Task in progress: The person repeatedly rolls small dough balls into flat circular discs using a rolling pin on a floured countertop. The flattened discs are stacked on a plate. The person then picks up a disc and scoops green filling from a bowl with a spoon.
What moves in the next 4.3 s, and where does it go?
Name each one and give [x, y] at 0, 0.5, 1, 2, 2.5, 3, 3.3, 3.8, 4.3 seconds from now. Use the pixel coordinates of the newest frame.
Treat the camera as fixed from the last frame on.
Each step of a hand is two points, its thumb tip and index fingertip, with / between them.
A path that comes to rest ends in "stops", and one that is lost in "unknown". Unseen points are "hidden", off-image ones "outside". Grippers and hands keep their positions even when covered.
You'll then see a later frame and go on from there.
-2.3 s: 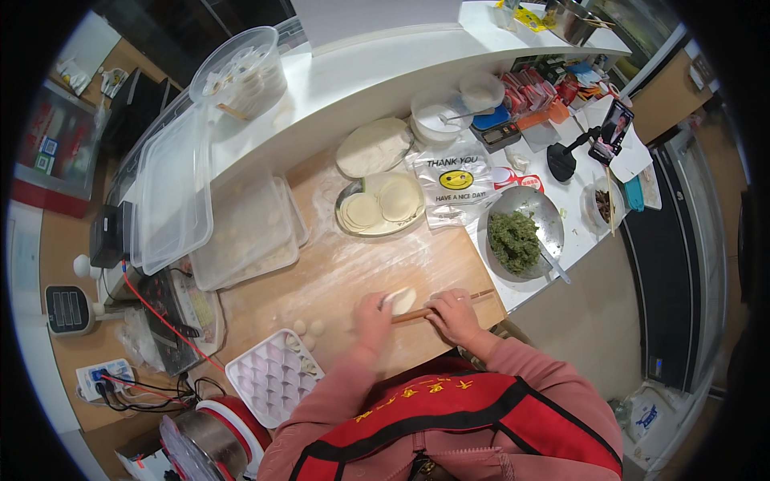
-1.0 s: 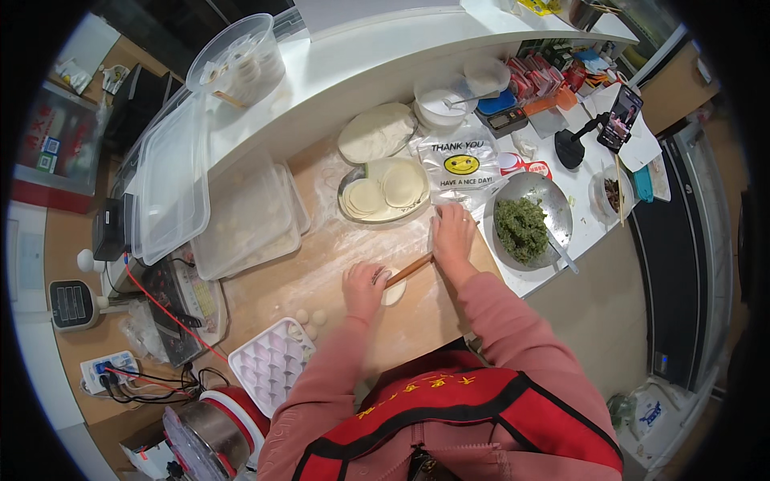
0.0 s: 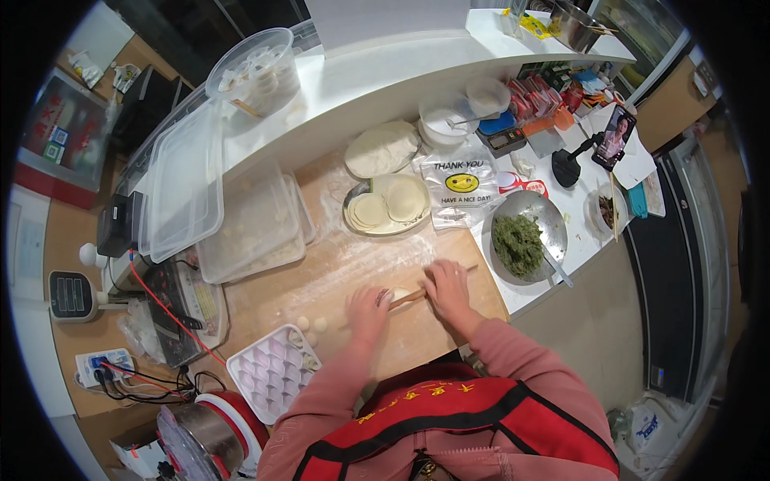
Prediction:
wooden rolling pin: [409, 297] [419, 310] [411, 310] [417, 311] [419, 310] [410, 315] [411, 315] [413, 306] [411, 281]
small piece of dough: [398, 298] [377, 235] hidden hidden hidden hidden hidden hidden hidden
small piece of dough: [320, 325] [320, 325] [310, 320] hidden hidden hidden hidden hidden [420, 277]
left hand: [387, 298]/[383, 297] [365, 258]/[357, 245] [328, 326]/[321, 313] [381, 277]/[360, 253] [428, 268]/[423, 240] [392, 294]/[383, 266] [391, 288]/[380, 262] [406, 256]/[402, 246] [416, 276]/[411, 277]
right hand: [427, 287]/[429, 275] [433, 313]/[435, 300] [431, 309]/[434, 298] [432, 314]/[428, 303] [433, 312]/[429, 300] [429, 314]/[427, 301] [428, 312]/[426, 299] [429, 306]/[430, 295] [438, 257]/[443, 248]

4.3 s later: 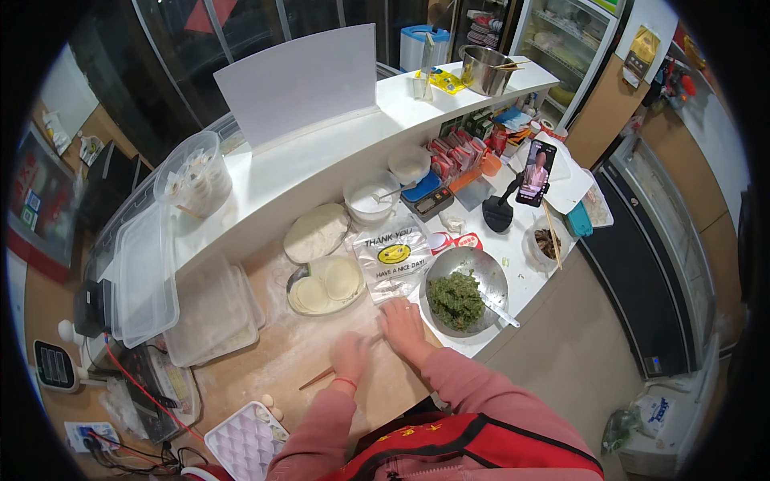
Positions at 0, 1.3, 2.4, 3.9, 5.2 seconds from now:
wooden rolling pin: [361, 351] [366, 356] [372, 364] [372, 361] [369, 359]
small piece of dough: [367, 346] hidden [372, 365] [357, 364] [363, 359]
left hand: [367, 345]/[362, 347] [374, 353]/[369, 358] [374, 361]/[366, 366] [351, 364]/[347, 363] [354, 354]/[350, 352]
right hand: [383, 326]/[387, 316] [390, 328]/[389, 318] [389, 334]/[387, 324] [385, 329]/[384, 319] [370, 346]/[373, 333]

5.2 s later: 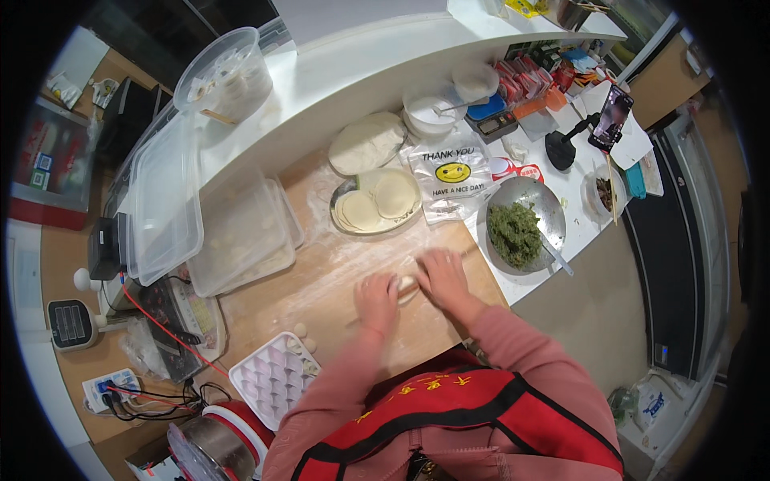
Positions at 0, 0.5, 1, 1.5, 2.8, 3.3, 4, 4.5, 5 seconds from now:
wooden rolling pin: [411, 286] [413, 286] [415, 290] [418, 306] [414, 305] [416, 305] [415, 301] [421, 306] [431, 309]
smiley-face plastic bag: [452, 177] [452, 177] [452, 177] [452, 177] [452, 177] [452, 177] [413, 183] stops
small piece of dough: [405, 286] [398, 293] [390, 294] [399, 297] [355, 209] stops
small piece of dough: [300, 329] [300, 329] [300, 329] [300, 329] hidden [357, 294] [361, 295] [363, 295] hidden
left hand: [397, 280]/[394, 277] [387, 285]/[382, 281] [378, 293]/[373, 290] [383, 299]/[380, 295] [315, 326]/[300, 317] [369, 307]/[355, 288] [380, 306]/[365, 284] [374, 307]/[363, 293] [397, 278]/[374, 250]
right hand: [416, 272]/[421, 259] [424, 259]/[424, 252] [433, 264]/[433, 254] [426, 309]/[427, 297] [430, 307]/[431, 294] [431, 285]/[432, 270] [393, 220]/[391, 211] [423, 308]/[412, 303] [431, 316]/[428, 304]

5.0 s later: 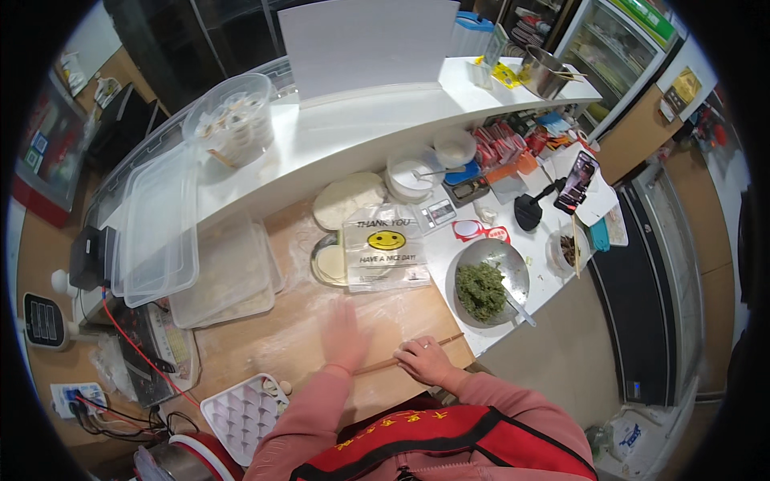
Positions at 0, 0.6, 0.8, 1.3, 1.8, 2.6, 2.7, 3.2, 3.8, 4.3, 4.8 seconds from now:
wooden rolling pin: [399, 358] [392, 352] [383, 334] [382, 341] [386, 347] [388, 350] [384, 339] [385, 331] [393, 353] [390, 350] [385, 340]
left hand: [368, 329]/[347, 301] [362, 319]/[357, 306] [387, 324]/[382, 312] [382, 335]/[376, 335] [390, 340]/[383, 341] [385, 340]/[378, 340] [384, 341]/[378, 340] [384, 339]/[375, 342] [384, 345]/[378, 347] [379, 348]/[373, 350] [377, 348]/[369, 353]
right hand: [400, 365]/[397, 354] [400, 356]/[400, 346] [400, 344]/[405, 333] [401, 317]/[404, 309] [403, 317]/[402, 309] [406, 320]/[404, 313] [407, 316]/[407, 308] [408, 314]/[409, 305] [407, 324]/[404, 315] [405, 323]/[405, 312] [405, 316]/[403, 304]

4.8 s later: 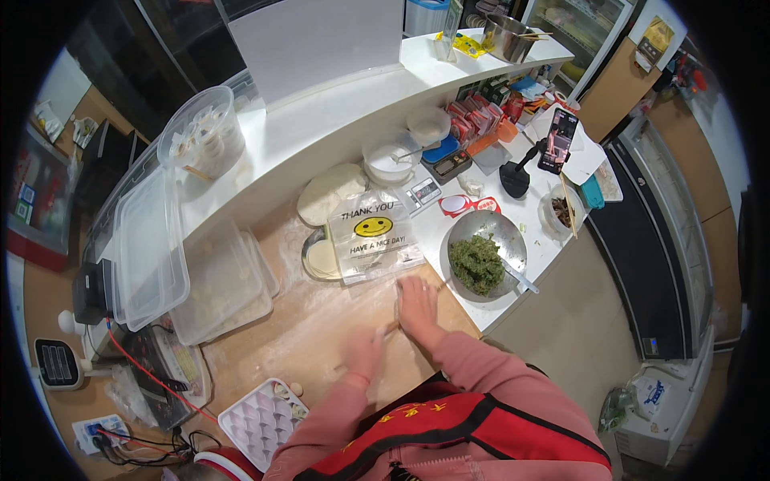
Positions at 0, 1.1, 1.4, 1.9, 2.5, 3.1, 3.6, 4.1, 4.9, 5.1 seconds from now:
wooden rolling pin: [390, 328] [398, 343] [390, 323] [387, 324] [391, 327] [403, 352] [403, 350] [390, 337] [388, 339] [393, 345]
small piece of dough: [381, 335] [373, 345] [370, 334] [386, 335] [378, 337] [369, 355] [362, 348] [374, 343] [363, 352] [351, 331]
left hand: [382, 338]/[375, 343] [363, 339]/[359, 342] [360, 333]/[357, 332] [378, 324]/[375, 324] [367, 335]/[362, 335] [356, 348]/[352, 348] [353, 346]/[349, 344] [359, 340]/[355, 338] [353, 350]/[349, 346] [343, 332]/[340, 328]
right hand: [405, 301]/[402, 289] [403, 318]/[399, 307] [397, 298]/[398, 289] [389, 302]/[391, 293] [404, 300]/[402, 291] [418, 321]/[416, 312] [409, 350]/[409, 339] [399, 329]/[402, 316] [403, 327]/[404, 316] [405, 341]/[406, 329]

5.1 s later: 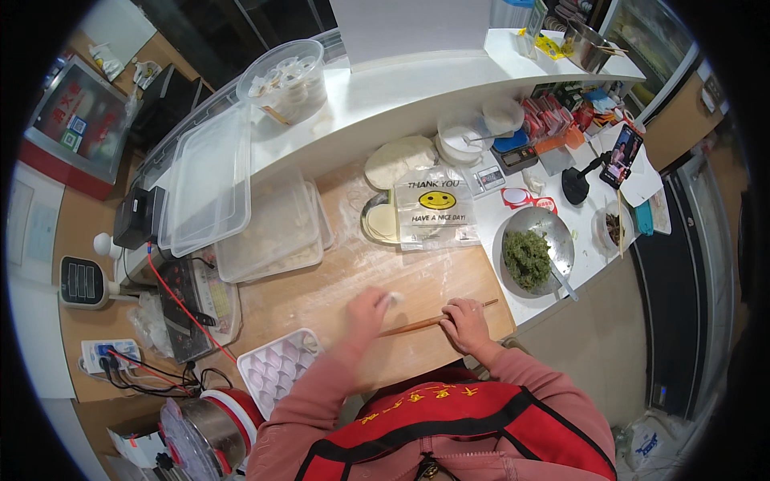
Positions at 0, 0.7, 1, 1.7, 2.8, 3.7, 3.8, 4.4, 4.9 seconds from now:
wooden rolling pin: [430, 321] [428, 322] [428, 322] [429, 322] [428, 297] [431, 298] [433, 309] [433, 310] [435, 301]
small piece of dough: [393, 298] [383, 221] stops
small piece of dough: [329, 338] [347, 317] [354, 307] hidden hidden hidden hidden hidden [429, 304]
left hand: [386, 297]/[384, 292] [332, 342]/[328, 329] [359, 311]/[351, 295] [365, 308]/[357, 289] [429, 302]/[423, 303] [429, 305]/[421, 308] [428, 304]/[421, 308] [431, 312]/[423, 313] [428, 311]/[421, 315]
right hand: [442, 320]/[445, 307] [440, 325]/[443, 313] [441, 327]/[444, 314] [440, 327]/[442, 316] [453, 275]/[455, 266] [457, 280]/[458, 270] stops

